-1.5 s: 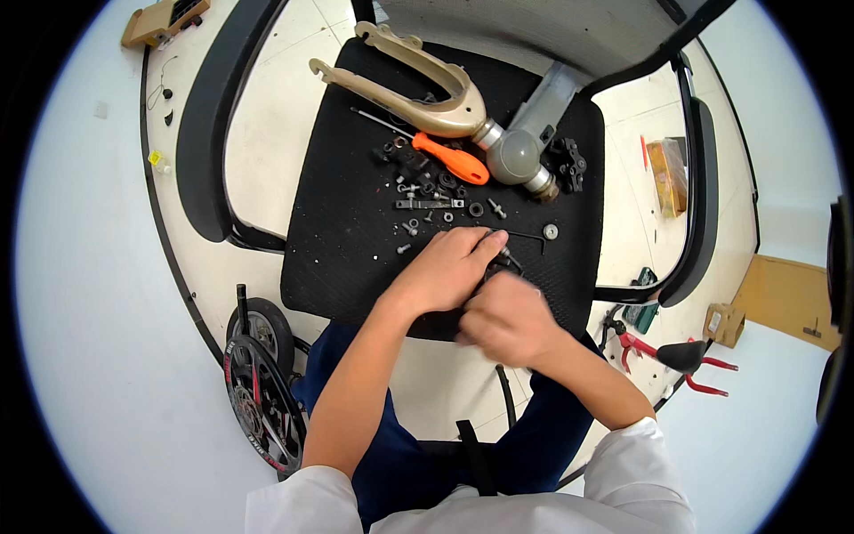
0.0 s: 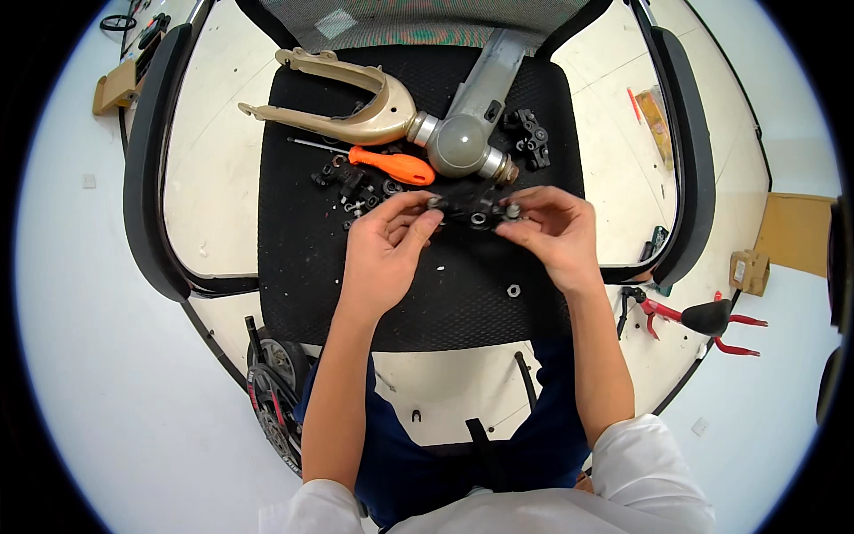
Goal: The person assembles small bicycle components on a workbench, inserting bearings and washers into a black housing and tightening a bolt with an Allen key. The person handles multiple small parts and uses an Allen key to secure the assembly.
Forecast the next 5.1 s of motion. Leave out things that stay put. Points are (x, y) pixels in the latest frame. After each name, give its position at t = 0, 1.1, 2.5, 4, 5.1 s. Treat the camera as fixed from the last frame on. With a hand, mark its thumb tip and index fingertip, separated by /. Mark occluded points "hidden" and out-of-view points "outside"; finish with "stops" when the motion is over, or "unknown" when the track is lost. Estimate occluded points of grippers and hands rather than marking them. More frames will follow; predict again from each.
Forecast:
black brake caliper with bolts: (474, 210) (534, 122) stops
black caliper housing: (347, 179) (349, 174) (433, 278) (433, 278) (426, 255)
flat dark metal bracket: (387, 214) (387, 214) (384, 216) (345, 201) (338, 207)
round silver bearing: (519, 218) (519, 218) hidden (480, 233) (438, 259)
left hand: (438, 215)/(432, 193) (349, 195)/(336, 174) (352, 226)/(347, 217) (327, 224)/(315, 213) (426, 272)/(424, 237)
right hand: (504, 226)/(513, 201) (543, 139)/(547, 131) (487, 215)/(487, 204) (489, 238)/(484, 228) (447, 272)/(440, 248)

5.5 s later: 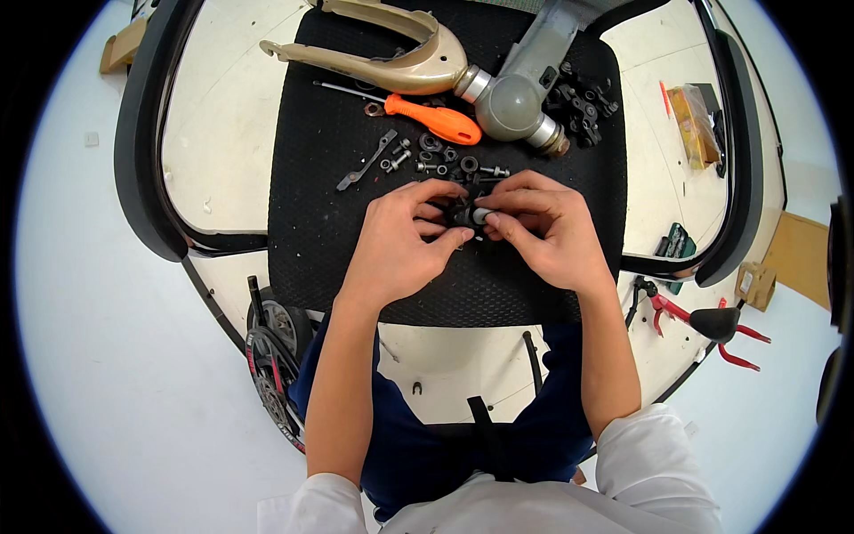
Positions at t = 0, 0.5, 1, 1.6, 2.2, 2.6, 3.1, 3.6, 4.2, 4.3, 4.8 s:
black caliper housing: (462, 215) (460, 214) (456, 223) (460, 217) (459, 209) (455, 203) (452, 198) (456, 198) (450, 209) stops
round silver bearing: (482, 216) (475, 218) (477, 226) (483, 220) (480, 210) (478, 200) (474, 187) (478, 196) (475, 211) stops
left hand: (464, 236)/(460, 196) (462, 233)/(458, 199) (461, 243)/(455, 207) (471, 239)/(465, 201) (471, 231)/(471, 187) (466, 219)/(465, 175) (461, 211)/(459, 170) (463, 219)/(460, 176) (462, 226)/(460, 188) stops
right hand: (491, 219)/(483, 202) (486, 230)/(481, 208) (485, 239)/(488, 221) (497, 233)/(491, 208) (478, 224)/(492, 206) (472, 192)/(481, 206) (473, 198)/(476, 192) (485, 211)/(478, 185) (489, 225)/(483, 199) stops

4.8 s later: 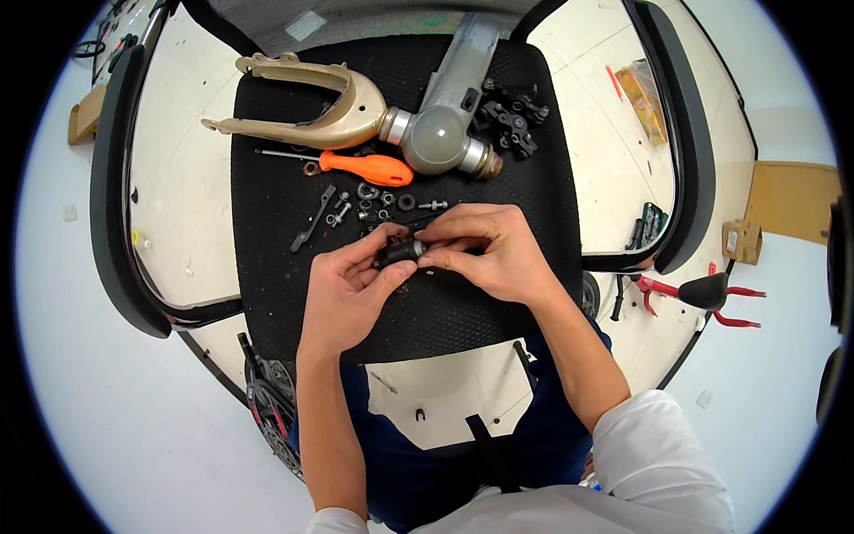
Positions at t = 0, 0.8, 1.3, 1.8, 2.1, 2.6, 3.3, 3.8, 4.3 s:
black caliper housing: (400, 250) (389, 241) (398, 239) (393, 240) (395, 243) (394, 242) (410, 241) (421, 235) (418, 232)
round silver bearing: (419, 248) (405, 238) hidden hidden hidden hidden (432, 235) hidden hidden
left hand: (409, 265)/(404, 229) (399, 254)/(394, 221) (410, 255)/(401, 219) (405, 252)/(397, 220) (406, 256)/(401, 222) (405, 256)/(396, 222) (428, 260)/(408, 211) (434, 264)/(385, 191) (426, 248)/(385, 199)
right hand: (428, 257)/(422, 236) (409, 248)/(415, 234) (420, 226)/(428, 237) (411, 236)/(419, 228) (413, 238)/(420, 227) (417, 242)/(424, 230) (436, 238)/(446, 231) (446, 219)/(448, 231) (450, 213)/(444, 218)

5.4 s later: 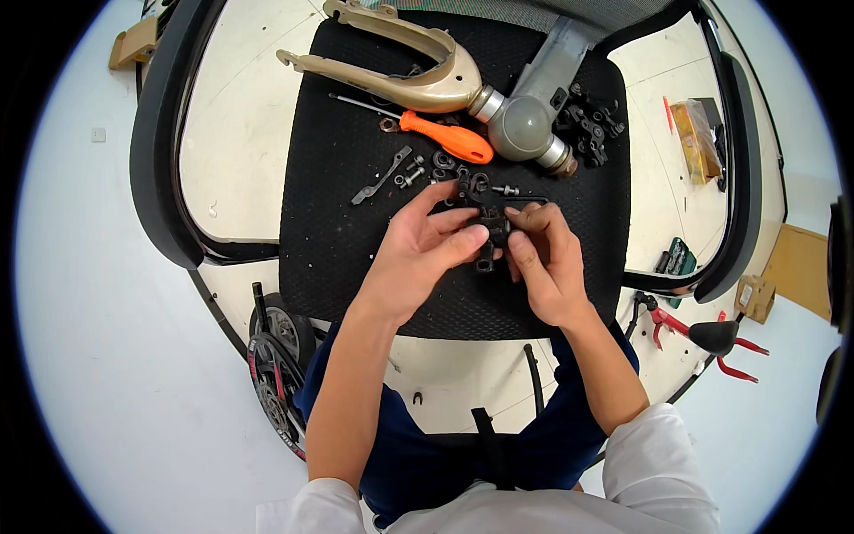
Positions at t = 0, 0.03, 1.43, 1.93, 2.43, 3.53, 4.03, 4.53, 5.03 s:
black caliper housing: (490, 224) (490, 223) (491, 231) (490, 238) (475, 258) (467, 239) (448, 239) (448, 239) (448, 227)
small black lever arm: (443, 162) (443, 162) (443, 162) (443, 162) (443, 162) (443, 162) (443, 162) (480, 165) (552, 171)
left hand: (481, 229)/(467, 187) (484, 231)/(468, 184) (473, 230)/(464, 191) (469, 260)/(474, 194) (454, 259)/(460, 224) (452, 242)/(462, 214) (422, 219)/(417, 205) (440, 193)/(437, 187) (450, 248)/(424, 230)
right hand: (511, 236)/(508, 221) (513, 234)/(509, 222) (508, 240)/(506, 231) (513, 235)/(501, 247) (499, 269)/(503, 253) (499, 232)/(499, 229) (464, 184)/(469, 169) (488, 179)/(497, 164) (540, 190)/(542, 164)

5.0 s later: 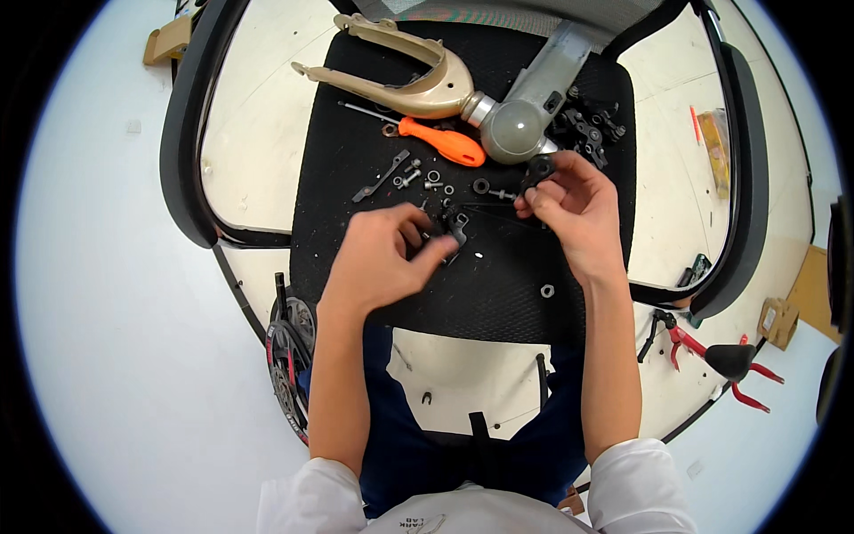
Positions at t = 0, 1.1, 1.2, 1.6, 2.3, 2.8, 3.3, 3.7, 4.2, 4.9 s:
black caliper housing: (448, 228) (468, 240) (468, 238) (469, 233) (462, 223) (460, 222) (480, 224) (475, 222) (460, 231) (459, 229)
small black lever arm: (536, 174) (488, 224) (491, 221) (489, 216) (476, 217) (468, 215) (476, 212) (474, 214) (462, 228) (458, 225)
left hand: (445, 248)/(423, 230) (459, 254)/(453, 226) (458, 251)/(452, 221) (456, 244)/(449, 210) (446, 230)/(441, 196) (448, 230)/(441, 194) (463, 220)/(472, 197) (451, 212)/(457, 186) (447, 218)/(459, 192) (434, 206)/(461, 189)
right hand: (529, 193)/(534, 168) (495, 223)/(489, 206) (497, 220)/(490, 203) (494, 219)/(490, 195) (489, 229)/(485, 203) (481, 221)/(480, 201) (497, 210)/(486, 192) (495, 224)/(489, 201) (485, 237)/(481, 215) (480, 238)/(473, 213)

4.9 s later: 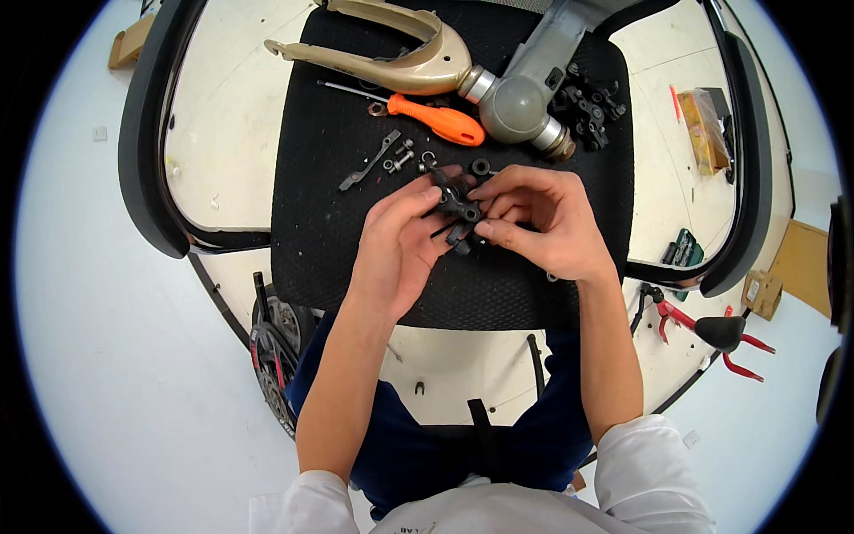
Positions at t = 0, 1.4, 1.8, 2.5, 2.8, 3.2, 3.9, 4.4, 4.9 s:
black caliper housing: (456, 214) (449, 206) (465, 212) (371, 183) (336, 171) (349, 167) (360, 161) (408, 180) (437, 183)
small black lever arm: (463, 210) (452, 205) (460, 207) (376, 176) (341, 163) (354, 160) (364, 150) (409, 176) (434, 175)
silver bolt with washer: hidden hidden hidden (502, 177) (501, 177) (552, 176) (554, 172) (497, 172) (483, 207)
left hand: (433, 190)/(459, 171) (418, 197)/(464, 210) (433, 199)/(470, 218) (341, 163)/(364, 149) (304, 158)/(326, 138) (316, 154)/(337, 137) (334, 144)/(346, 137) (380, 164)/(398, 147) (430, 186)/(431, 150)
right hand: (484, 223)/(475, 196) (478, 241)/(462, 177) (480, 245)/(473, 189) (516, 197)/(517, 171) (510, 191)/(515, 177) (562, 184)/(559, 167) (560, 185)/(562, 173) (510, 181)/(503, 163) (489, 220)/(490, 204)

